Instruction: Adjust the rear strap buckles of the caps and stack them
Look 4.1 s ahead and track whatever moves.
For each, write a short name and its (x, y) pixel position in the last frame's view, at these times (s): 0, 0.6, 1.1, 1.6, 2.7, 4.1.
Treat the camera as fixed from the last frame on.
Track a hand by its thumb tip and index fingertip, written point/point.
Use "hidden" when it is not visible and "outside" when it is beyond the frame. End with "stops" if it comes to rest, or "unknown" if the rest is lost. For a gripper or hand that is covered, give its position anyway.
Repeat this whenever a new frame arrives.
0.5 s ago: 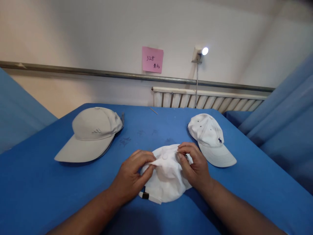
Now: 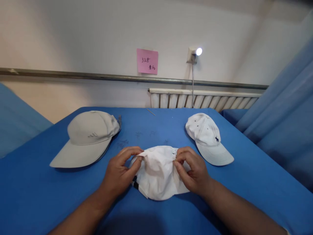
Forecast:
white cap with black CK logo: (160, 172) (161, 160) (156, 160) (157, 156) (150, 169) (157, 128)
left hand: (141, 158)/(144, 155) (138, 152)/(137, 148) (133, 148)/(133, 145) (132, 143)/(129, 138) (128, 142)/(129, 139) (131, 146)/(133, 143)
right hand: (176, 163)/(177, 166) (181, 155)/(181, 158) (178, 157)/(178, 161) (181, 149)/(179, 144) (176, 156)/(176, 153) (179, 148)/(174, 139)

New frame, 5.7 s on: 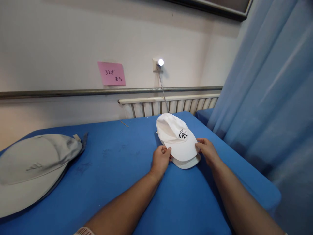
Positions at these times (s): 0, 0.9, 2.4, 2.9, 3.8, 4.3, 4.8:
white cap with black CK logo: (177, 137) (177, 140) (175, 144) stops
beige cap with metal buckle: (35, 170) (35, 170) (3, 175) outside (118, 171) (123, 157) (119, 160)
left hand: (173, 147)/(170, 150) (170, 158)/(167, 164) (24, 174)/outside outside (92, 166)/(95, 157) (107, 161)/(107, 152) (103, 187)/(113, 180)
right hand: (196, 144)/(195, 141) (197, 144)/(196, 141) (133, 195)/(125, 196) (133, 190)/(128, 189) (133, 182)/(125, 173) (144, 170)/(140, 168) (138, 185)/(134, 180)

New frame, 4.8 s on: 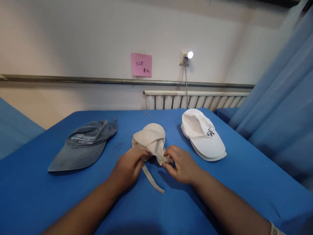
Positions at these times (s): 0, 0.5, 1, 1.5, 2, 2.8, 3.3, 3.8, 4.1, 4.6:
left hand: (140, 159)/(148, 155) (155, 167)/(159, 159) (160, 168)/(159, 163) (158, 170)/(158, 166) (156, 169)/(158, 165) (154, 169)/(158, 160) (155, 171)/(160, 161) (155, 172)/(160, 161) (154, 172)/(158, 165) (157, 184)/(158, 186)
right hand: (167, 163)/(164, 158) (165, 152)/(168, 153) (163, 156)/(165, 156) (163, 158)/(167, 157) (160, 172)/(156, 165) (161, 171)/(158, 166) (162, 171)/(161, 167) (163, 170)/(159, 166) (164, 169)/(160, 164) (166, 167)/(163, 163)

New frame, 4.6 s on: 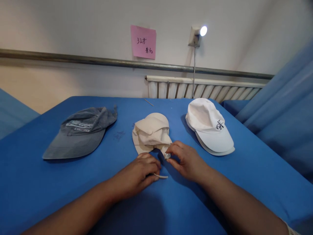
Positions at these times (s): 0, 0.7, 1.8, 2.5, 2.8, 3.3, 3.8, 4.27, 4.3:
left hand: (160, 178)/(160, 179) (156, 157)/(154, 162) (158, 160)/(156, 166) (158, 163)/(156, 168) (158, 162)/(156, 167) (159, 161)/(157, 166) (158, 160)/(155, 165) stops
right hand: (169, 159)/(166, 156) (168, 160)/(166, 156) (166, 162)/(165, 160) stops

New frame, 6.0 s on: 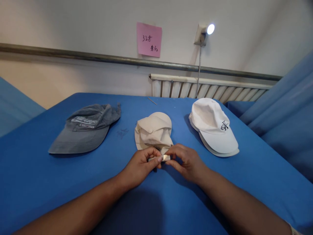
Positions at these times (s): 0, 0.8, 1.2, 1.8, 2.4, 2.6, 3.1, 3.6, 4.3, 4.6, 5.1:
left hand: (164, 158)/(162, 161) (164, 158)/(163, 158) (159, 158)/(158, 161) (158, 156)/(158, 159) (159, 157)/(157, 161) (161, 158)/(159, 162) (166, 163)/(165, 156) (164, 163)/(165, 159) (158, 156)/(158, 153) (160, 159)/(162, 155) (160, 165)/(168, 162)
right hand: (167, 161)/(166, 159) (166, 162)/(166, 161) (167, 161)/(167, 159) (168, 159)/(168, 157) (167, 161)/(167, 159) (166, 163)/(166, 160) (167, 161)/(165, 157) (172, 157)/(169, 158) (180, 147)/(178, 147) (174, 155)/(169, 151) (173, 155)/(167, 149)

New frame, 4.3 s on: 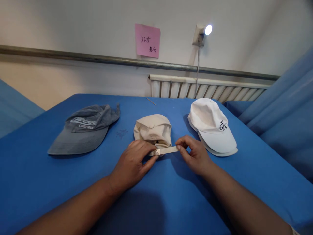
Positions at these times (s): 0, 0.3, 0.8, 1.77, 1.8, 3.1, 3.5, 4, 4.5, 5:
left hand: (157, 156)/(157, 153) (158, 160)/(161, 155) (159, 165)/(167, 162) (163, 162)/(169, 159) (162, 161)/(169, 159) (160, 159)/(163, 150) (159, 161)/(164, 152) (160, 161)/(165, 155) (159, 162)/(165, 155) (157, 161)/(164, 154)
right hand: (179, 147)/(176, 147) (173, 155)/(168, 151) (172, 155)/(166, 149) (174, 150)/(171, 151) (175, 150)/(171, 150) (169, 158)/(165, 150) (169, 160)/(162, 151) (169, 160)/(162, 155) (169, 161)/(163, 156) (172, 161)/(168, 157)

